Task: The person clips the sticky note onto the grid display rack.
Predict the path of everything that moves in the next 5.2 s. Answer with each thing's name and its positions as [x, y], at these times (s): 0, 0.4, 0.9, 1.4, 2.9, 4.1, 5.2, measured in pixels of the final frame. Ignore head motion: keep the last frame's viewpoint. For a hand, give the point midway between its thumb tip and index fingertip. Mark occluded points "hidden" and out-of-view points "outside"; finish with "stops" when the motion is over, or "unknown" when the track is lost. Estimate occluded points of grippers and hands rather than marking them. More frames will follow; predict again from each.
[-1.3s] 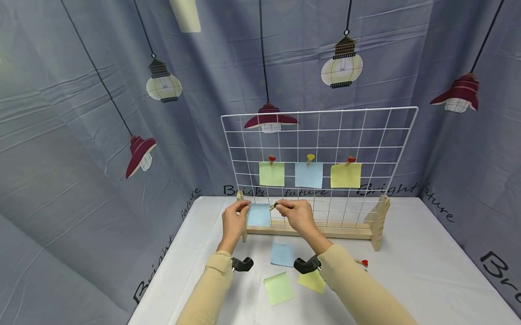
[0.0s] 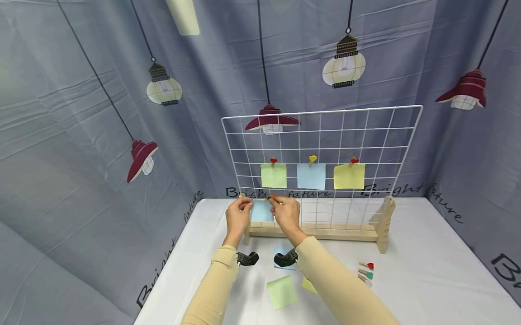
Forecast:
left hand: [260, 201] [260, 201] [261, 201] [262, 201] [261, 204] [270, 210] [286, 221]
right hand: [276, 198] [275, 198] [272, 198] [272, 198] [270, 199] [285, 213] [308, 221]

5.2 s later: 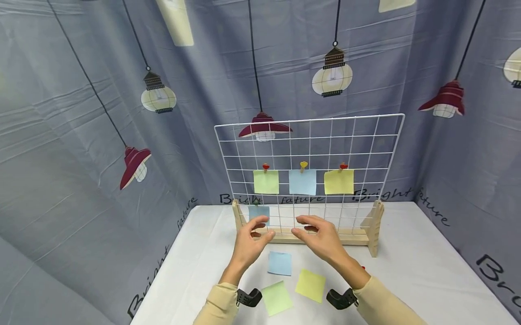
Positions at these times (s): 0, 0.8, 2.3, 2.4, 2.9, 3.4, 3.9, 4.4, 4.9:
green sticky note: [277, 298] [277, 298] [277, 298] [277, 298] [277, 298] [277, 298] [278, 299] [275, 293] [273, 281]
left hand: [279, 225] [289, 238] [284, 256] [284, 260] [282, 274] [281, 283] [281, 291] [277, 282] [278, 271]
right hand: [300, 225] [321, 235] [364, 245] [364, 245] [367, 248] [370, 252] stops

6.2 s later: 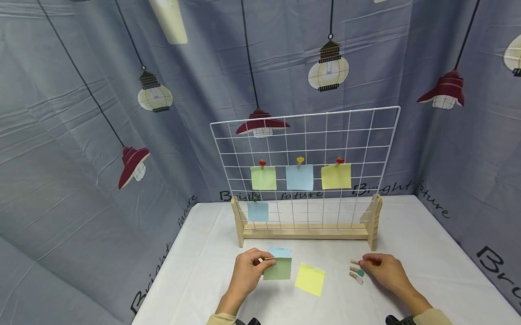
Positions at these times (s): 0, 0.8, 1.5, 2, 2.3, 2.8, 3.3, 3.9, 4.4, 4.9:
green sticky note: [278, 268] [280, 265] [279, 259] [279, 253] [279, 250] [280, 246] [281, 241] [284, 229] [283, 223] [282, 217]
wooden clip with red heart: [357, 263] [357, 263] [362, 254] [357, 244] [350, 239] [334, 235] [320, 229] [307, 217] [297, 210] [293, 204]
left hand: [283, 261] [280, 257] [278, 250] [279, 244] [279, 240] [279, 235] [280, 230] [282, 220] [281, 213] [280, 208]
right hand: [369, 260] [369, 263] [372, 255] [365, 243] [361, 239] [344, 233] [330, 228] [317, 217] [307, 209] [302, 204]

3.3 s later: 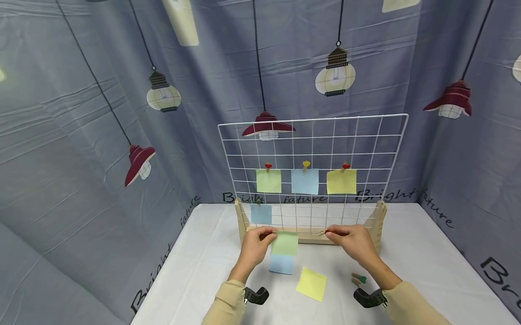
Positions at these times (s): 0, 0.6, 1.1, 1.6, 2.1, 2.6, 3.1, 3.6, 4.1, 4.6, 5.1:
green sticky note: [284, 244] [287, 232] [287, 225] [285, 220] stops
wooden clip with red heart: [324, 233] [311, 221] [301, 214] [297, 208] [294, 204] stops
left hand: [284, 233] [286, 223] [285, 216] [284, 211] [285, 209] [285, 209] [285, 208] [286, 209] [285, 209] [283, 212] [285, 218]
right hand: [333, 232] [321, 221] [311, 213] [306, 207] [302, 205] [300, 205] [299, 205] [298, 204] [299, 204] [302, 204] [306, 211]

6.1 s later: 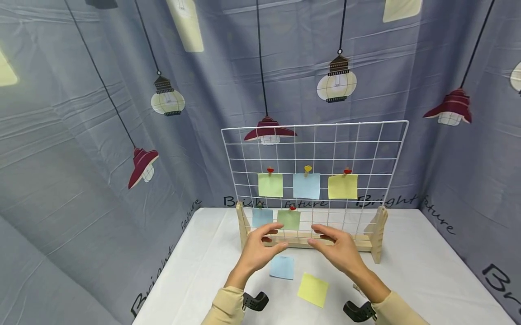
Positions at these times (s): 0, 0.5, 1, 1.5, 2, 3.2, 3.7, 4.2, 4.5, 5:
left hand: [292, 234] [292, 244] [285, 247] [281, 246] [279, 245] [280, 254] [281, 258] [281, 263] [279, 260] [277, 256]
right hand: [317, 233] [338, 240] [361, 248] [369, 253] [374, 255] [374, 265] [373, 267] stops

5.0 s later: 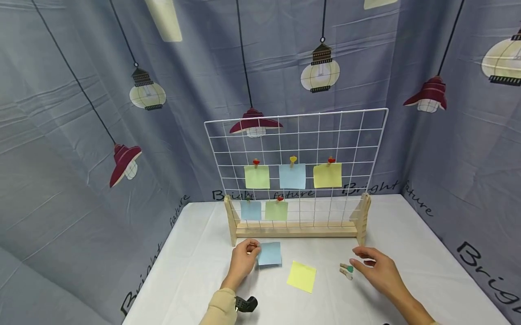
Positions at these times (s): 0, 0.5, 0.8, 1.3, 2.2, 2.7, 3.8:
blue sticky note: [269, 254] [270, 249] [271, 248] [273, 246] [276, 246] [284, 242] [299, 227]
wooden clip with teal heart: [347, 267] [347, 267] [347, 267] [346, 267] [347, 246] [342, 238] [320, 215]
left hand: [267, 247] [267, 242] [269, 241] [270, 241] [274, 240] [282, 234] [297, 220]
right hand: [359, 255] [360, 265] [359, 267] [359, 268] [357, 248] [351, 235] [331, 214]

